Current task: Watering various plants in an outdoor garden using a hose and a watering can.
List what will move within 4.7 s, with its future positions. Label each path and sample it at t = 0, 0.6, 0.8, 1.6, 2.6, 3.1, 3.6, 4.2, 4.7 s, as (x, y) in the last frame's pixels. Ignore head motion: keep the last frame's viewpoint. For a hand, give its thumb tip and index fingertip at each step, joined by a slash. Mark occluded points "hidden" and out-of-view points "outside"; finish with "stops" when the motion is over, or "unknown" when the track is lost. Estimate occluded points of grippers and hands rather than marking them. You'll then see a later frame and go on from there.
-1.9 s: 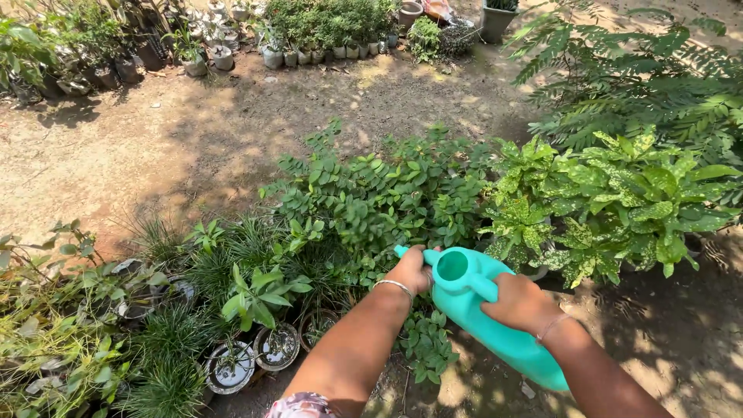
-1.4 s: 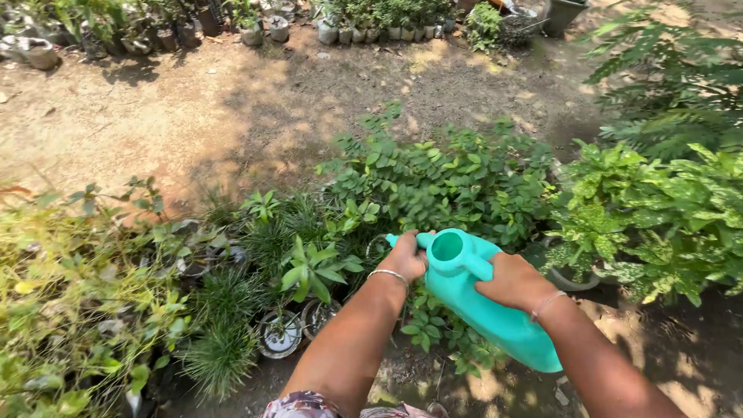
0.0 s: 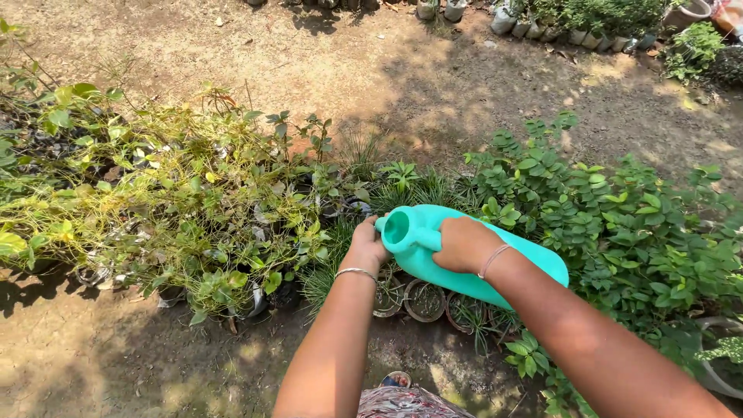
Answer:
turquoise plastic watering can: (447, 253) (557, 323) (597, 360) outside outside outside hidden hidden hidden
left hand: (378, 215)/(389, 213) (506, 247)/(519, 253) (567, 269)/(578, 281) outside outside outside unknown
right hand: (443, 255)/(454, 251) (585, 331)/(588, 327) (639, 389)/(640, 382) outside outside unknown

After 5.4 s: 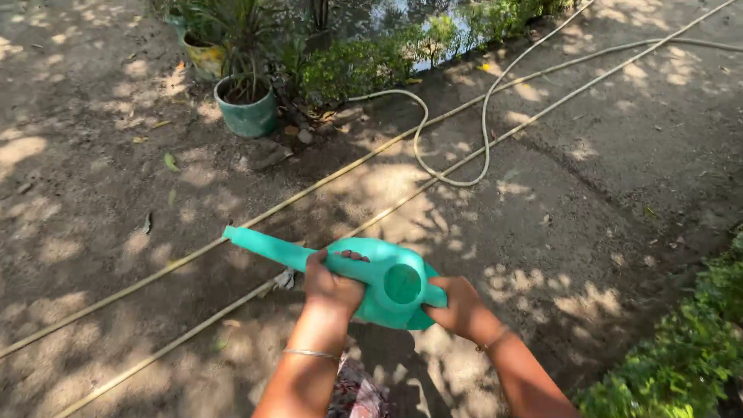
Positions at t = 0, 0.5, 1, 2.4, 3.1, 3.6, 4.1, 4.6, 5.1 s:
turquoise plastic watering can: (377, 282) (385, 100) (407, 27) (367, 45) (366, 75) (364, 67) (362, 57) (361, 62) (364, 75)
pale yellow garden hose: (425, 110) (425, 110) (425, 110) (425, 110) (425, 110) (425, 110) (425, 110) (412, 100) (405, 77)
left hand: (324, 250)/(336, 253) (354, 104)/(361, 108) (369, 49)/(380, 45) (351, 93)/(356, 92) (354, 111)/(360, 111) (352, 105)/(357, 105) (352, 93)/(357, 97) (351, 94)/(356, 97) (354, 111)/(357, 115)
right hand: (423, 302)/(422, 291) (416, 129)/(415, 124) (429, 59)/(426, 57) (393, 76)/(387, 71) (390, 101)/(385, 94) (389, 90)/(381, 85) (393, 108)/(391, 103) (391, 100)/(389, 98) (398, 67)/(391, 63)

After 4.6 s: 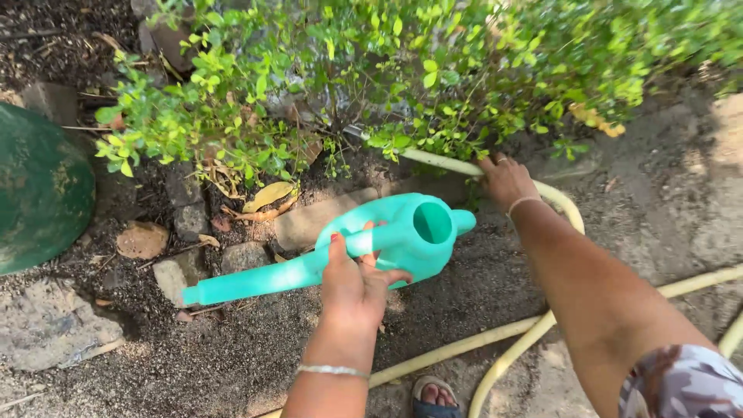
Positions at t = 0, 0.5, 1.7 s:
turquoise plastic watering can: (383, 240) (384, 274) (420, 349)
pale yellow garden hose: (546, 193) (560, 255) (643, 416)
left hand: (332, 238)/(354, 226) (332, 274)/(348, 262) outside
right hand: (485, 176)/(484, 160) (568, 274)/(548, 221) outside

